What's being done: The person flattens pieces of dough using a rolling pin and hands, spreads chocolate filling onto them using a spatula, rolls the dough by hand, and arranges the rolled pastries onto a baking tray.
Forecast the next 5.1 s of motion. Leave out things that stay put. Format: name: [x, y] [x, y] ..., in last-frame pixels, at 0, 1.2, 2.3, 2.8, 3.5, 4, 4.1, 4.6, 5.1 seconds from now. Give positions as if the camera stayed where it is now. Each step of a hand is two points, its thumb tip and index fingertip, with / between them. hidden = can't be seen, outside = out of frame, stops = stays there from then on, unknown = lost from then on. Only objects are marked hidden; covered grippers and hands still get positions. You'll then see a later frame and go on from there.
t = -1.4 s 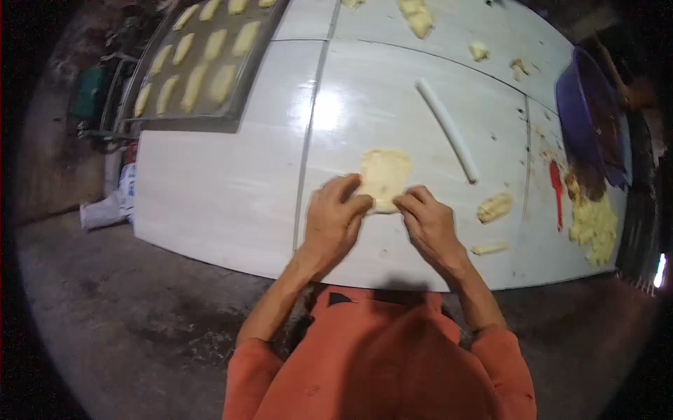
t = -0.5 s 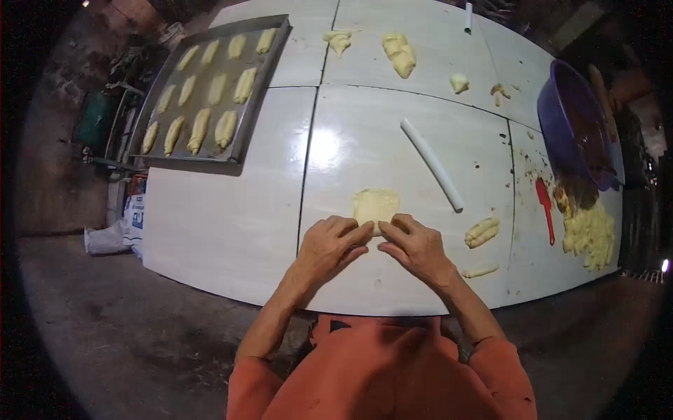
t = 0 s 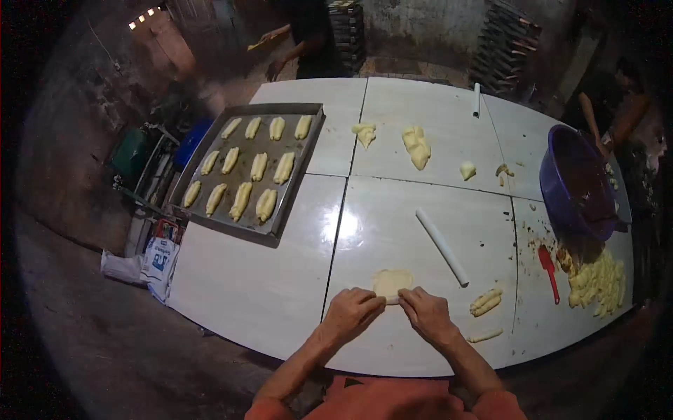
flat dough sheet rolled into a pastry: [392, 286] [390, 280] [392, 271] [408, 313] [459, 352] [482, 333] [481, 332] [479, 333] [488, 332]
left hand: [382, 306]/[383, 296] [376, 291]/[379, 282] [386, 274]/[383, 263] [400, 315]/[401, 305] [446, 358]/[450, 346] [469, 341]/[476, 322] [471, 339]/[476, 323] [470, 336]/[472, 328] [485, 304]/[484, 286]
right hand: [399, 303]/[401, 292] [402, 291]/[402, 279] [402, 275]/[398, 260] [421, 314]/[416, 303] [468, 354]/[467, 342] [489, 334]/[491, 315] [488, 334]/[490, 316] [477, 344]/[481, 316] [466, 333]/[468, 322]

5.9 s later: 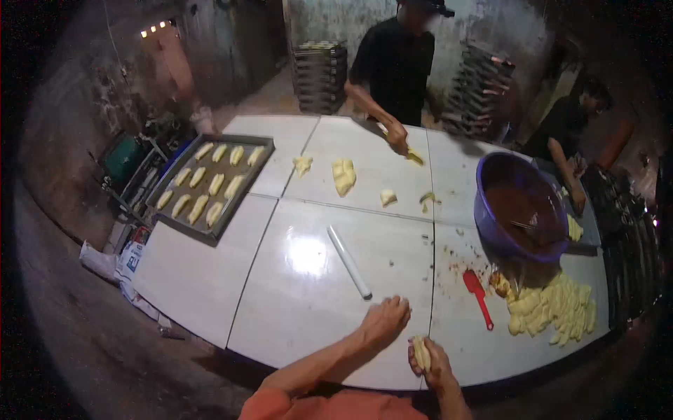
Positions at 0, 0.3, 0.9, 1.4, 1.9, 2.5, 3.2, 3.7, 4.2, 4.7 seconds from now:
flat dough sheet rolled into a pastry: [421, 354] [411, 353] [265, 324] [222, 303] [206, 287] [178, 277] [200, 282] [188, 241] [222, 175] [229, 175]
double-roll dough pastry: [375, 323] [367, 325] [210, 339] [166, 325] [146, 303] [132, 284] [134, 252] [132, 239] [143, 221] [162, 197]
left hand: [407, 311]/[402, 308] [374, 308]/[377, 315] [207, 319]/[220, 326] [159, 308]/[172, 312] [138, 290]/[150, 291] [133, 270]/[139, 274] [138, 242]/[142, 247] [135, 229]/[139, 234] [147, 213]/[150, 217] [166, 192]/[168, 197]
right hand: [429, 333]/[411, 340] [417, 334]/[399, 340] [265, 304]/[258, 314] [218, 285]/[216, 298] [206, 269]/[203, 280] [180, 260]/[179, 269] [204, 271]/[205, 271] [189, 227]/[196, 229] [217, 169]/[229, 174] [227, 172]/[233, 171]

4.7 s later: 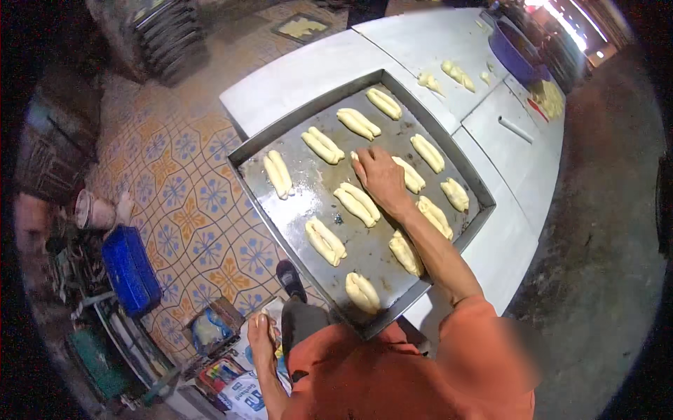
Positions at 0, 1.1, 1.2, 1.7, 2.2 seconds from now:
flat dough sheet rolled into a pastry: [361, 163] [373, 171] [373, 171] [365, 171] [364, 173]
double-roll dough pastry: [263, 323] [224, 280] [222, 280] [225, 282] [232, 276]
left hand: [259, 311]/[264, 311] [225, 268]/[230, 273] [224, 269]/[229, 273] [226, 273]/[231, 274] [236, 265]/[238, 266]
right hand: [354, 161]/[361, 151] [339, 209]/[359, 187] [338, 210]/[358, 191] [360, 171]/[370, 161] [355, 180]/[369, 161]

